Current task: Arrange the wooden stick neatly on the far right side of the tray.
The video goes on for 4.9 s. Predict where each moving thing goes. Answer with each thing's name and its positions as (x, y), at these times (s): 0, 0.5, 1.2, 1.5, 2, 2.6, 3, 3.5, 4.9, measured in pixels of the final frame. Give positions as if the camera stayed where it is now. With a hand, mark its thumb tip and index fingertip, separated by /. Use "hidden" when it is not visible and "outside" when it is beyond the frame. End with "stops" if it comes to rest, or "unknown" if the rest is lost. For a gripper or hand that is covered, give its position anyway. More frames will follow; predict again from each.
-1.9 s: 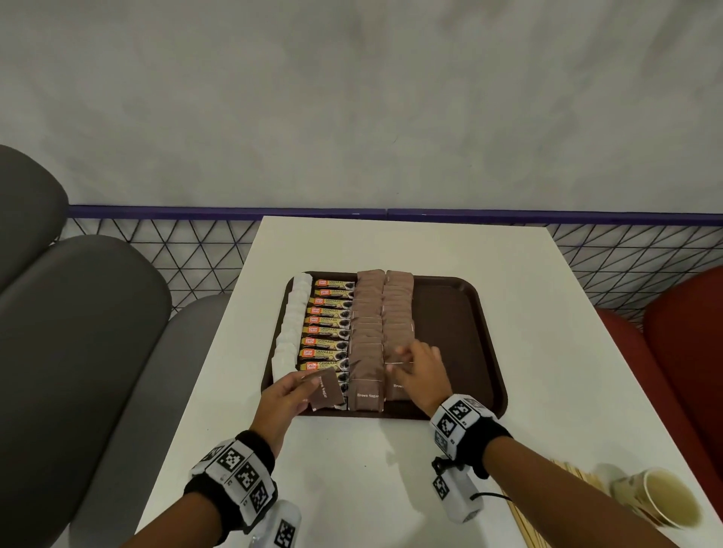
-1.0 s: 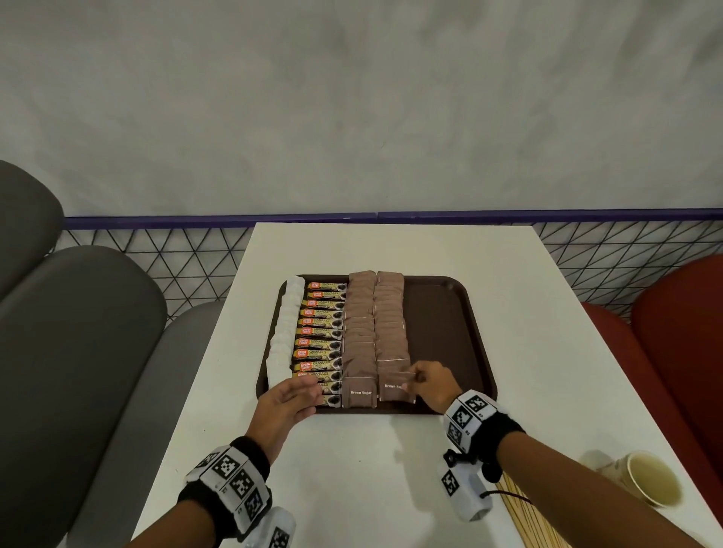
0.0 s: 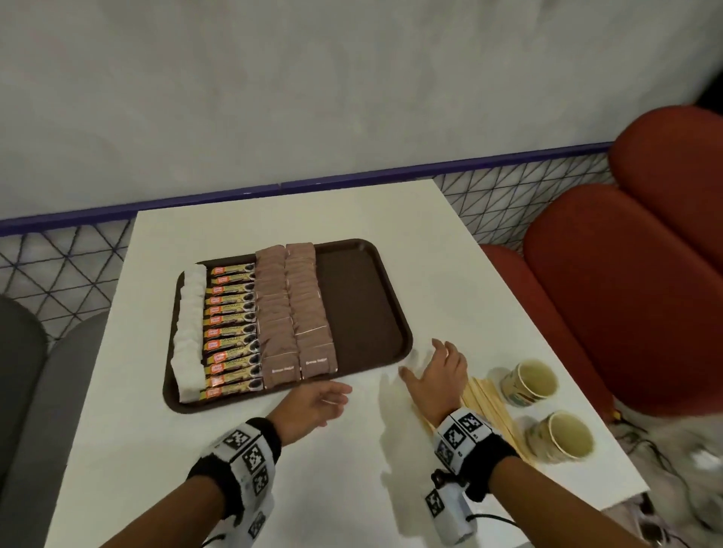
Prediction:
bundle of wooden stir sticks: (483, 409) (460, 418) (396, 408) (390, 404) (389, 397) (302, 392) (295, 380) (283, 392) (252, 323)
left hand: (345, 404)/(351, 391) (406, 437)/(419, 398) (384, 423)/(386, 386) (377, 424)/(376, 386) (359, 429)/(353, 384) (332, 414)/(321, 373) (316, 395)/(318, 387) (318, 366)/(309, 360) (281, 320)/(272, 310)
right hand: (399, 365)/(434, 341) (430, 426)/(493, 389) (411, 423)/(411, 398) (406, 414)/(403, 397) (392, 409)/(394, 392) (277, 380)/(270, 369) (272, 358)/(271, 326) (267, 311)/(255, 322) (253, 250)/(256, 220)

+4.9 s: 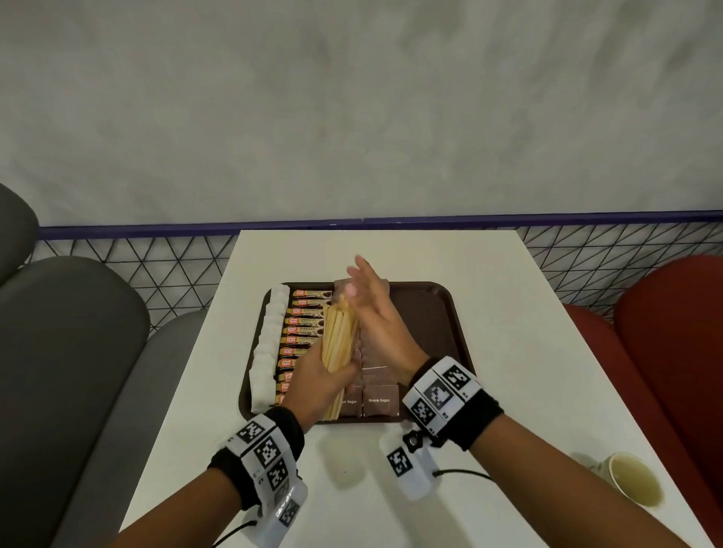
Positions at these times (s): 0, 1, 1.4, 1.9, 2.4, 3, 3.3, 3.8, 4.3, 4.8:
bundle of wooden stir sticks: (337, 356) (353, 367) (365, 383) (404, 386) (425, 345) (445, 348) (444, 351) (435, 353) stops
left hand: (359, 357)/(353, 345) (380, 380)/(373, 368) (392, 388)/(389, 374) (428, 390)/(429, 384) (438, 350)/(438, 347) (450, 349)/(450, 347) (437, 352)/(442, 350) (415, 353)/(429, 349) (403, 347)/(405, 342) (383, 326)/(396, 313)
right hand: (349, 288)/(354, 259) (330, 321)/(336, 309) (344, 323)/(343, 319) (384, 332)/(386, 333) (459, 314)/(453, 322) (459, 321)/(453, 332) (457, 323)/(454, 335) (441, 325)/(430, 343) (434, 345)/(427, 340) (425, 387)/(410, 387)

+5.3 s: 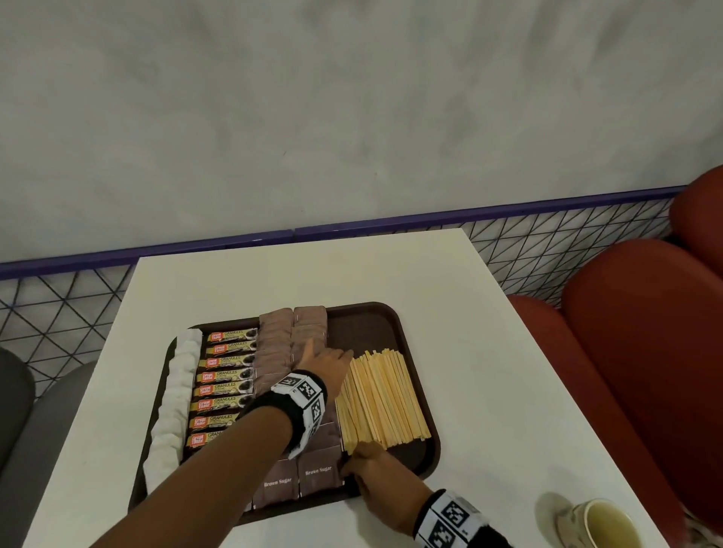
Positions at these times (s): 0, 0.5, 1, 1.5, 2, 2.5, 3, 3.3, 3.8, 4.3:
bundle of wooden stir sticks: (382, 400) (381, 399) (381, 400) (382, 402) (384, 402) (383, 403) (382, 402) (312, 325) stops
dark brown tray with sachets: (286, 404) (286, 404) (286, 404) (286, 404) (286, 404) (286, 404) (286, 404) (286, 404) (294, 405) (245, 338)
left hand: (330, 377)/(348, 345) (326, 371)/(349, 344) (340, 366)/(363, 340) (347, 365)/(367, 336) (356, 359)/(373, 331) (366, 356)/(384, 336) (372, 348)/(388, 328) (270, 342)/(287, 327) (143, 495)/(144, 478) (102, 426)/(109, 402)
right hand: (359, 467)/(338, 459) (365, 458)/(347, 453) (380, 456)/(366, 450) (378, 454)/(369, 449) (389, 450)/(380, 449) (404, 486)/(399, 490) (405, 443)/(391, 443) (439, 432)/(410, 401) (437, 435)/(432, 419) (371, 372)/(371, 354)

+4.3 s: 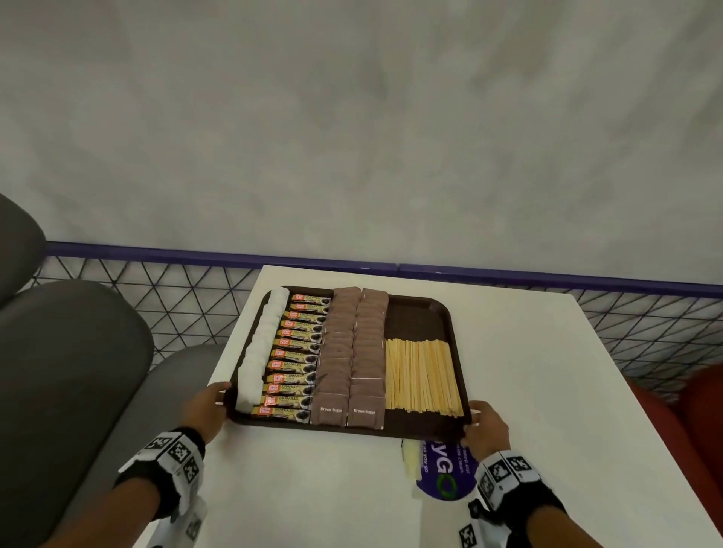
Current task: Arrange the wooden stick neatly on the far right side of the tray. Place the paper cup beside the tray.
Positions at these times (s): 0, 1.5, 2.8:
dark brown tray with sachets: (349, 362) (341, 345) (341, 345)
printed paper cup: hidden outside (505, 332)
printed paper cup: hidden outside (502, 378)
left hand: (221, 412)/(228, 391) outside (496, 386)/(491, 376)
right hand: (471, 430)/(470, 409) outside (506, 343)/(509, 309)

